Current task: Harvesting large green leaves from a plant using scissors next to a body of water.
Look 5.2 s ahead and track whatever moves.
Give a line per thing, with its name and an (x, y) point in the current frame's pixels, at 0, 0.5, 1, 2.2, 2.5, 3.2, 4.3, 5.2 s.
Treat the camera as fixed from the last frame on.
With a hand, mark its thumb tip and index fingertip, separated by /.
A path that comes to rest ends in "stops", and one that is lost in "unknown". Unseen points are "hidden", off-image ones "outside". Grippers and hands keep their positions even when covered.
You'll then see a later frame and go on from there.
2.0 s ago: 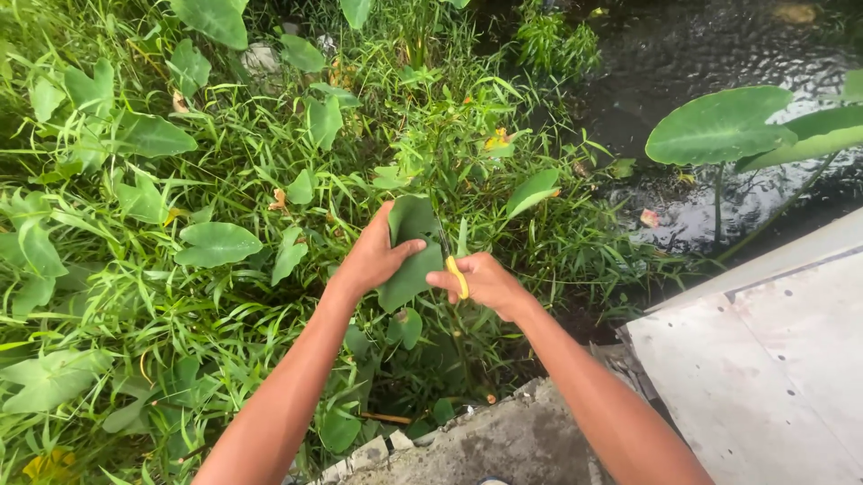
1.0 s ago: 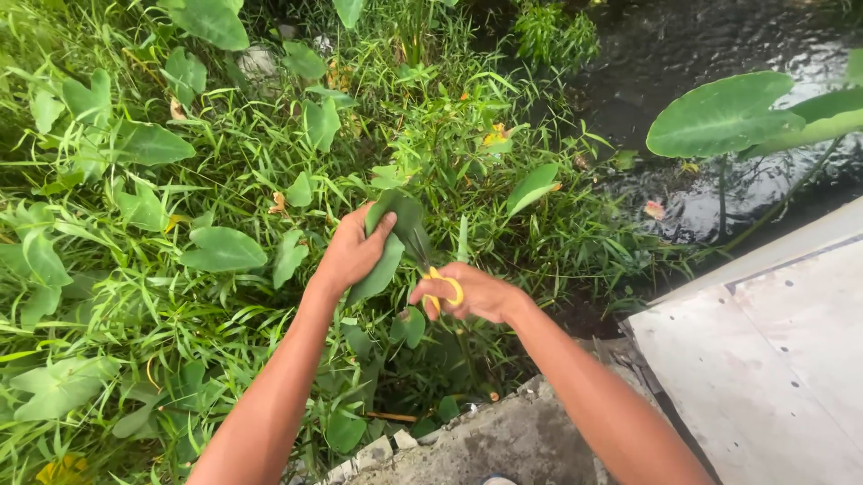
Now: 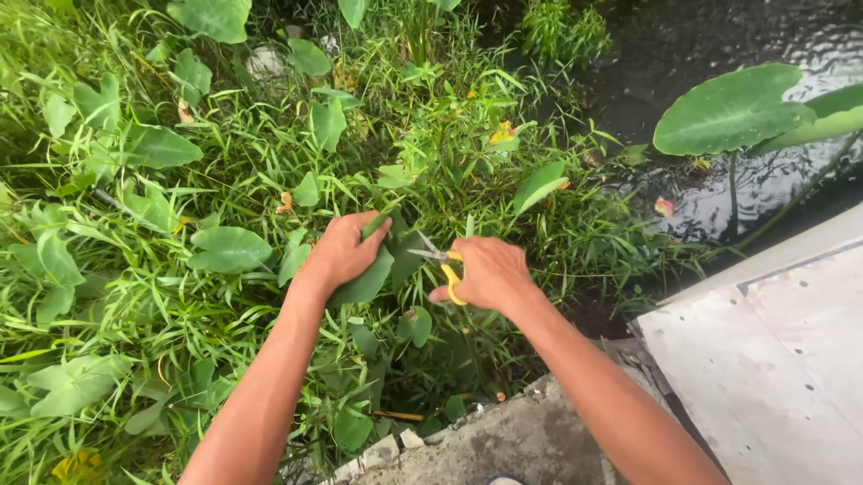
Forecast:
yellow-handled scissors: (445, 261) (435, 264) (458, 216) (439, 280) (429, 270) (419, 276) (395, 288) (401, 298)
large green taro leaf: (379, 261) (365, 256) (395, 282) (388, 236) (393, 255) (377, 292) (366, 236) (364, 275)
left hand: (390, 222)/(381, 244) (380, 223)/(380, 235) (413, 269)/(414, 246) (387, 225)/(372, 197) (400, 245)/(382, 215) (384, 271)/(378, 250) (347, 234)/(314, 184) (364, 268)/(339, 216)
right hand: (427, 299)/(458, 267) (438, 302)/(460, 269) (423, 238)/(435, 214) (416, 307)/(430, 306) (406, 297)/(424, 296) (399, 296)/(414, 301) (373, 312)/(384, 314) (376, 307)/(386, 322)

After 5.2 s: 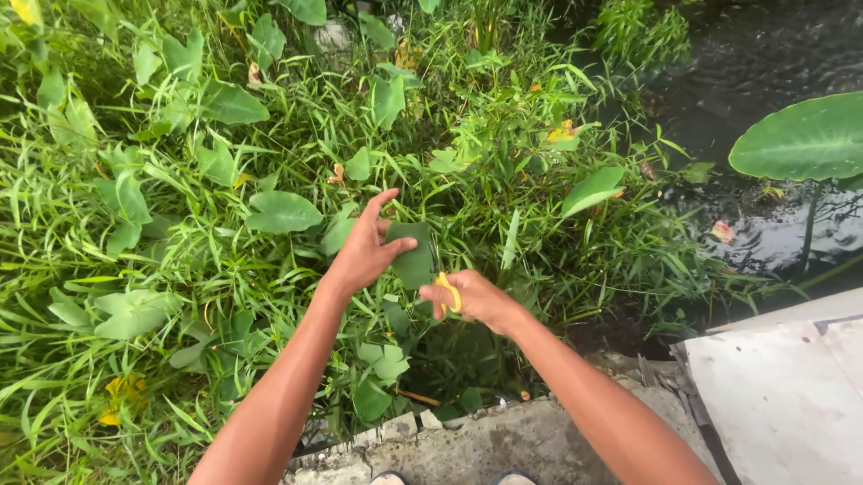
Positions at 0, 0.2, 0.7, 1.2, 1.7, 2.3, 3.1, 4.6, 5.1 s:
yellow-handled scissors: (444, 282) (444, 280) (456, 270) (535, 298) (488, 311) (579, 349) (543, 362) (583, 338) (579, 333)
large green taro leaf: (411, 253) (418, 267) (423, 238) hidden hidden hidden hidden hidden hidden
left hand: (413, 247)/(395, 192) (418, 264)/(409, 209) (402, 249)/(407, 241) (426, 281)/(425, 238) (491, 318)/(488, 298) (539, 408)/(546, 368) (487, 345)/(482, 345) (504, 317)/(495, 290) (546, 318)/(536, 287)
right hand: (419, 287)/(425, 303) (422, 292)/(433, 304) (470, 292)/(471, 253) (538, 316)/(544, 301) (483, 307)/(484, 295) (588, 365)/(587, 345) (553, 380)/(556, 363) (567, 342)/(589, 355) (573, 341)/(588, 344)

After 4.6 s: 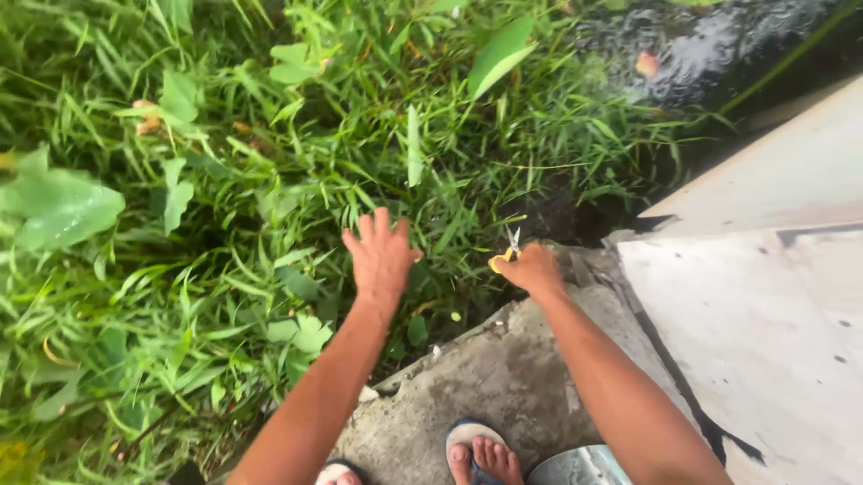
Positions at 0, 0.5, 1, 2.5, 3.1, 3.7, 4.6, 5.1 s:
yellow-handled scissors: (510, 252) (507, 242) (521, 202) (518, 199) (442, 212) (435, 212) (454, 210) (553, 228)
left hand: (418, 256)/(400, 227) (465, 245)/(446, 213) (456, 238)/(439, 204) (436, 234)/(416, 208) (403, 245)/(387, 215) (399, 242)/(382, 214) (360, 255)/(348, 230) (490, 241)/(503, 192)
right hand: (493, 264)/(519, 266) (501, 254)/(517, 250) (514, 208)/(536, 217) (511, 213)/(527, 208) (437, 235)/(459, 223) (431, 232)/(453, 229) (448, 228)/(467, 216) (530, 223)/(532, 230)

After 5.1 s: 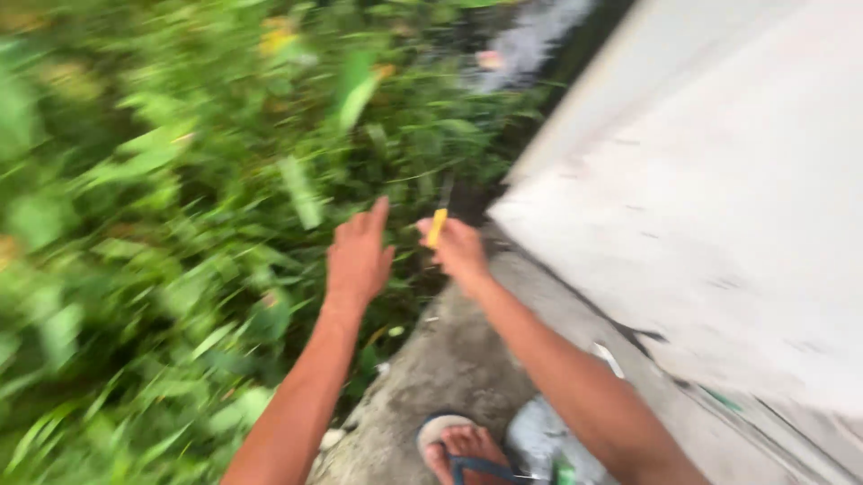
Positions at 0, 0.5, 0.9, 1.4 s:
yellow-handled scissors: (440, 220) (469, 237) (454, 244) (487, 287)
left hand: (390, 251)/(384, 204) (407, 255)/(414, 233) (384, 259)/(378, 255) (323, 258)/(235, 179)
right hand: (418, 223)/(426, 228) (460, 259)/(466, 247) (458, 261)/(463, 245) (496, 303)/(495, 303)

